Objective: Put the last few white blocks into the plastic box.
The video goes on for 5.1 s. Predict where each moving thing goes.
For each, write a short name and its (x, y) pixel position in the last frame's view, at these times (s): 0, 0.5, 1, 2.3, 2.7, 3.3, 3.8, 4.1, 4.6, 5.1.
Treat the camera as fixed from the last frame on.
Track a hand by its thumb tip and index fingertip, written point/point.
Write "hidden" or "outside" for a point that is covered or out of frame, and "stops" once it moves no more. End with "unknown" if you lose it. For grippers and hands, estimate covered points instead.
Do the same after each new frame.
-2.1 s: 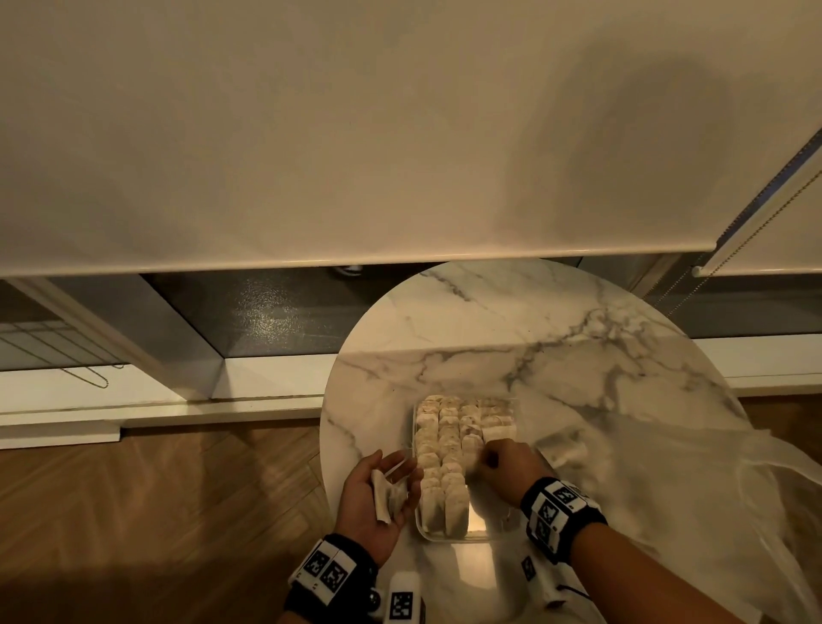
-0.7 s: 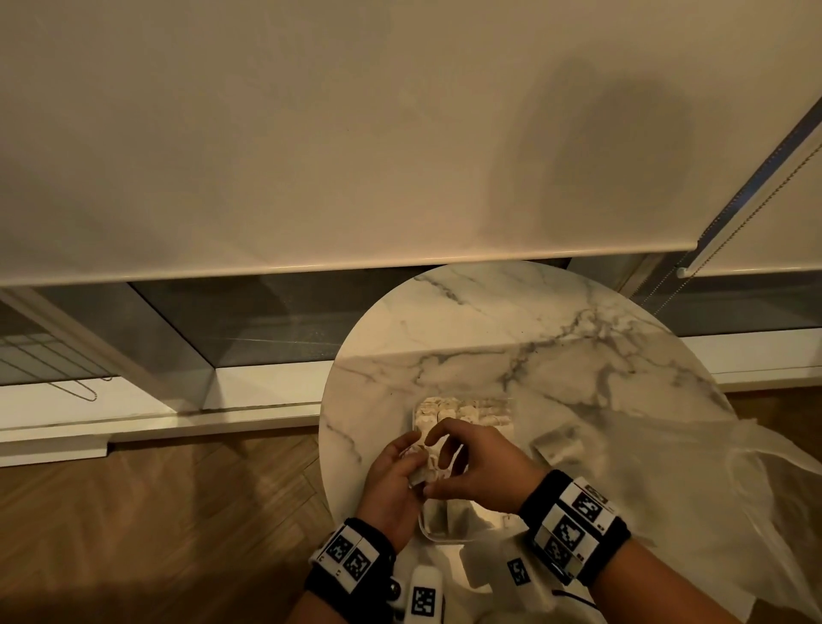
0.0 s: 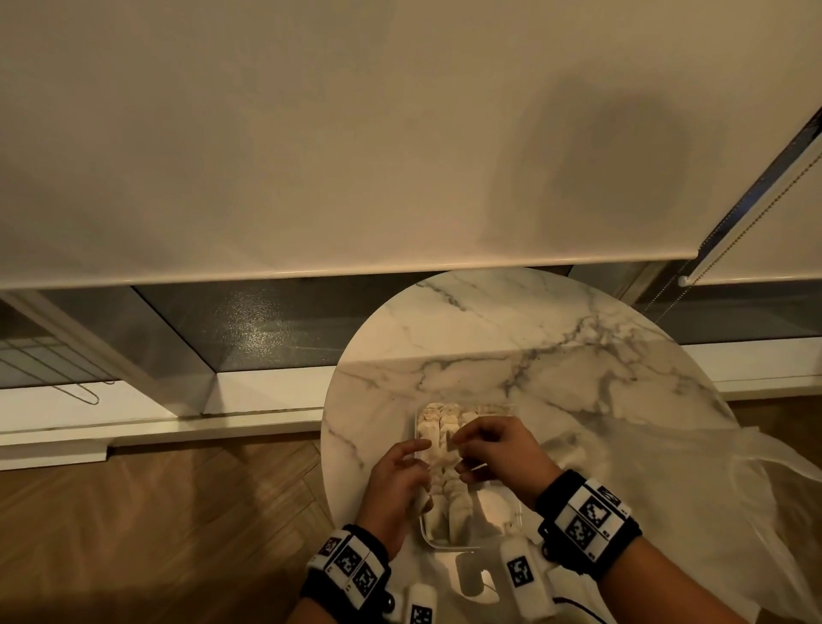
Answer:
white block: (444, 461) (470, 475) (476, 466) (471, 460) (505, 450) (499, 457) (494, 455) (495, 452) hidden hidden
white block: hidden hidden hidden (430, 497) (406, 486) (407, 484) (403, 493) (397, 481) (428, 461) (471, 466)
left hand: (426, 475)/(433, 446) (461, 475)/(471, 472) (462, 464)/(466, 463) (441, 456)/(450, 454) (400, 480)/(408, 446) (405, 479)/(401, 448) (401, 485)/(397, 455) (404, 477)/(400, 457) (435, 461)/(428, 441) (455, 453)/(455, 450)
right hand: (465, 450)/(457, 448) (486, 457)/(470, 465) (479, 464)/(479, 455) (492, 469)/(486, 449) (523, 444)/(507, 439) (509, 469)/(506, 466) (510, 443)/(500, 438) (496, 475)/(495, 474) (444, 475)/(451, 466) (480, 463)/(481, 464)

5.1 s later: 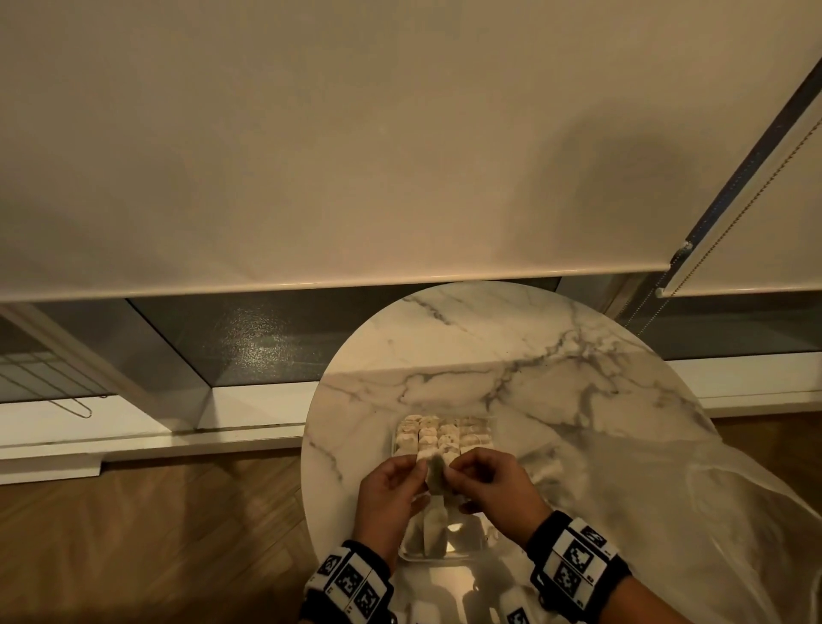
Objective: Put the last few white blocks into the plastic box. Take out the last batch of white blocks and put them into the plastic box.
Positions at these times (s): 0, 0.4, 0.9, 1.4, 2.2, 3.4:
translucent plastic bag: (694, 521) (694, 521) (694, 521) (694, 521) (694, 521) (606, 534)
white block: (435, 475) (459, 486) (473, 505) (454, 491) (453, 489) (461, 491)
left hand: (424, 463)/(425, 459) (457, 482)/(457, 474) (396, 510)/(386, 497) (402, 532)/(395, 520) (396, 530)/(391, 517) (650, 506)/(658, 491)
right hand: (447, 472)/(449, 473) (460, 478)/(463, 476) (469, 495)/(474, 495) (455, 484)/(454, 481) (462, 474)/(459, 477) (719, 483)/(706, 475)

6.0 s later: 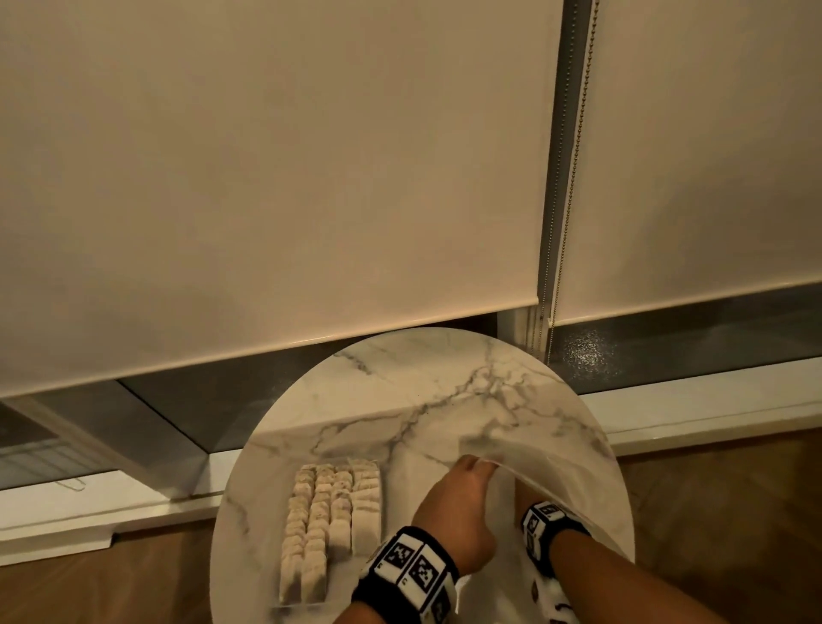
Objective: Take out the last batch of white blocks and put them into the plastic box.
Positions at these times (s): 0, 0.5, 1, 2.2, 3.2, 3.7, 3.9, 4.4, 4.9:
translucent plastic bag: (520, 502) (507, 489) (507, 501) (488, 498) (474, 489) (474, 489) (474, 489) (481, 494) (495, 505)
bunch of white blocks: hidden hidden (473, 516) (495, 491) (419, 505) (398, 543) (395, 551) (370, 553) (370, 551)
left hand: (480, 520)/(508, 455) (474, 475)/(475, 446) (451, 499)/(469, 483) (469, 585)/(479, 532) (409, 461)/(455, 474) (415, 505)/(421, 515) (410, 509)/(425, 514) (371, 523)/(389, 528) (374, 524)/(388, 526)

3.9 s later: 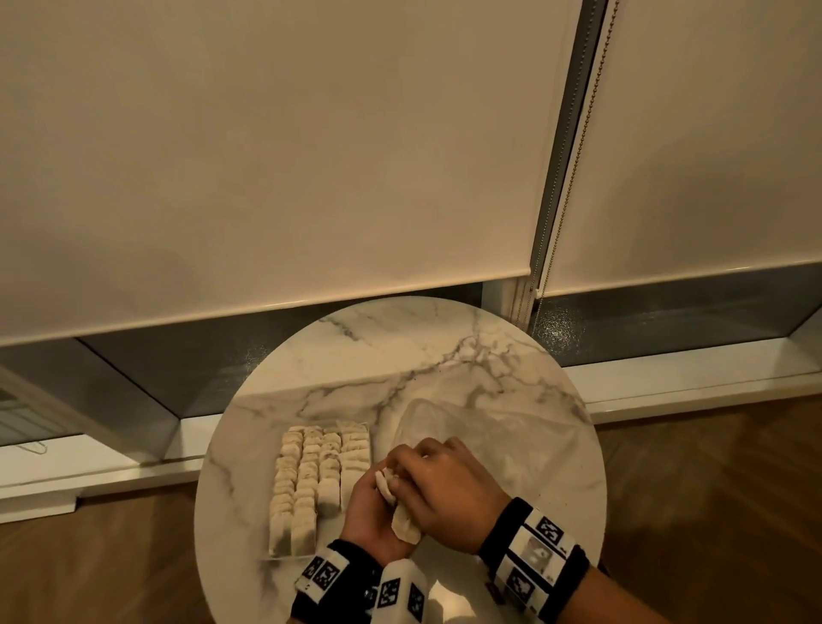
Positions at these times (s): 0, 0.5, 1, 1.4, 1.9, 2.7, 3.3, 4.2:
translucent plastic bag: (501, 448) (486, 447) (491, 460) (544, 470) (534, 449) (543, 452) (526, 472) (526, 472)
bunch of white blocks: (397, 502) (367, 505) (367, 504) (384, 493) (363, 493) (366, 496) (351, 511) (178, 547)
white block: hidden hidden (487, 487) (487, 487) hidden hidden (458, 496) (333, 517)
left hand: (410, 464)/(427, 468) (368, 478)/(386, 483) (371, 479)/(386, 481) (387, 464)/(402, 468) (363, 462)/(381, 469) (367, 467)/(385, 473) (353, 478)/(369, 483) (184, 511)/(202, 514)
right hand: (390, 480)/(389, 465) (416, 475)/(417, 454) (543, 473)/(542, 459) (559, 486)/(566, 480) (521, 478)/(532, 451) (528, 493)/(524, 483) (446, 468)/(452, 481) (341, 502)/(338, 504)

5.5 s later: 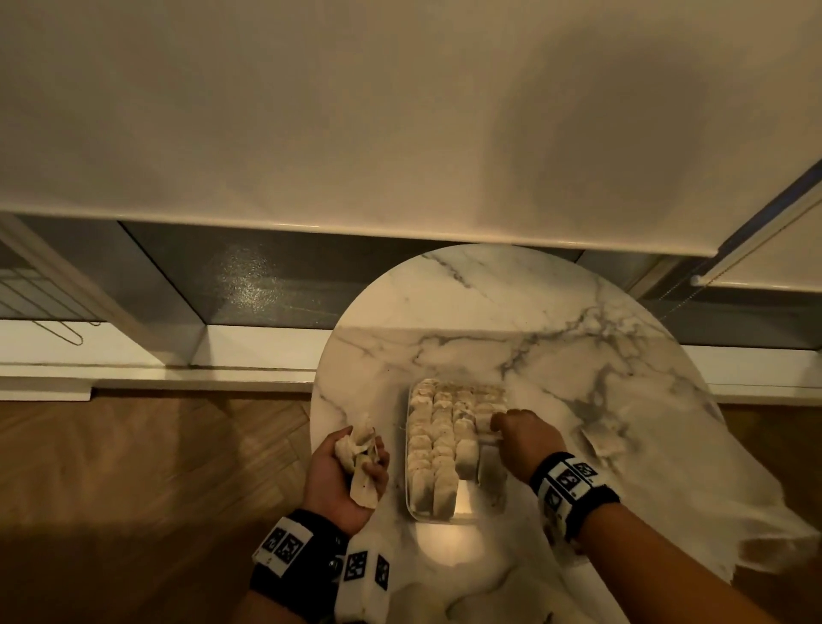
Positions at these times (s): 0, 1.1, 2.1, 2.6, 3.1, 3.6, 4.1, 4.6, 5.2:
bunch of white blocks: (358, 462) (440, 480) (414, 475) (401, 473) (388, 470) (395, 474) (413, 478) (432, 483) (419, 480)
white block: hidden (461, 442) (501, 421) (493, 467) (492, 456) (496, 464) hidden hidden hidden
white block: hidden hidden hidden hidden hidden hidden hidden (451, 454) (489, 429)
left hand: (360, 426)/(375, 431) (452, 432)/(482, 446) (426, 429)/(443, 441) (414, 431)/(427, 441) (396, 429)/(415, 440) (403, 432)/(418, 443) (417, 436)/(437, 446) (438, 439)/(471, 438) (423, 434)/(451, 444)
right hand: (506, 438)/(493, 429) (470, 435)/(475, 443) (510, 419)/(506, 404) (505, 486)/(495, 484) (507, 455)/(497, 441) (490, 490)/(492, 479) (472, 463)/(465, 450) (452, 452)/(460, 461) (491, 429)/(496, 438)

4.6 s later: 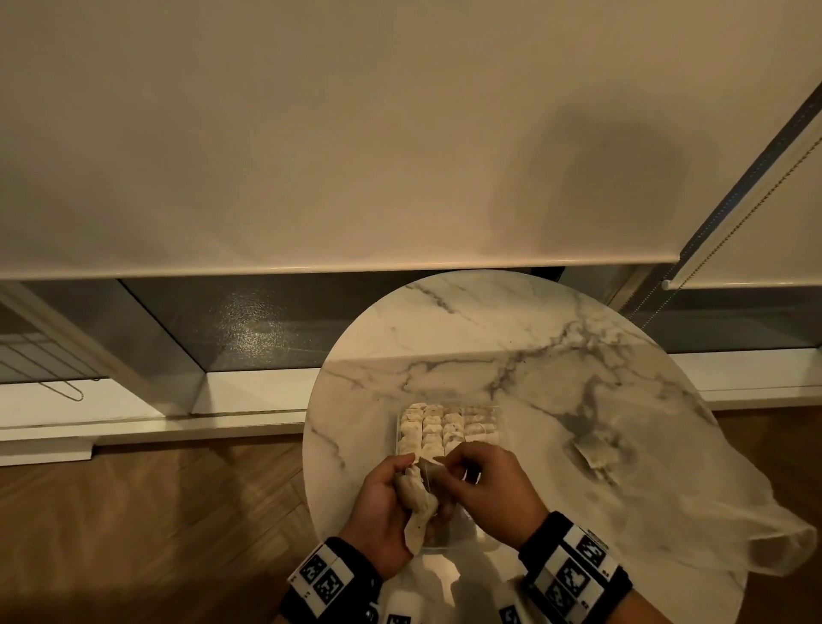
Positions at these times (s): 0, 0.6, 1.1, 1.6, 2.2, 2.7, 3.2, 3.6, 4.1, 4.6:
bunch of white blocks: (416, 504) (405, 503) (428, 506) (432, 509) (432, 509) (397, 506) (386, 507) (378, 506) (382, 503) (406, 499)
white block: (433, 472) (468, 444) (452, 451) (455, 461) (451, 467) (474, 470) (465, 508) (459, 491) (460, 490) hidden
left hand: (420, 459)/(453, 456) (406, 456)/(435, 464) (448, 467)/(462, 457) (454, 467)/(462, 464) (451, 469)/(466, 464) (419, 467)/(427, 470) (408, 466)/(414, 471) (401, 466)/(406, 474) (402, 465)/(408, 468) (403, 472)/(421, 456)
right hand: (433, 470)/(441, 478) (470, 444)/(476, 453) (447, 450)/(461, 466) (467, 436)/(460, 446) (455, 459)/(448, 445) (485, 472)/(473, 448) (469, 506)/(459, 488) (459, 476)/(454, 474) (473, 472)/(466, 472) (431, 453)/(438, 475)

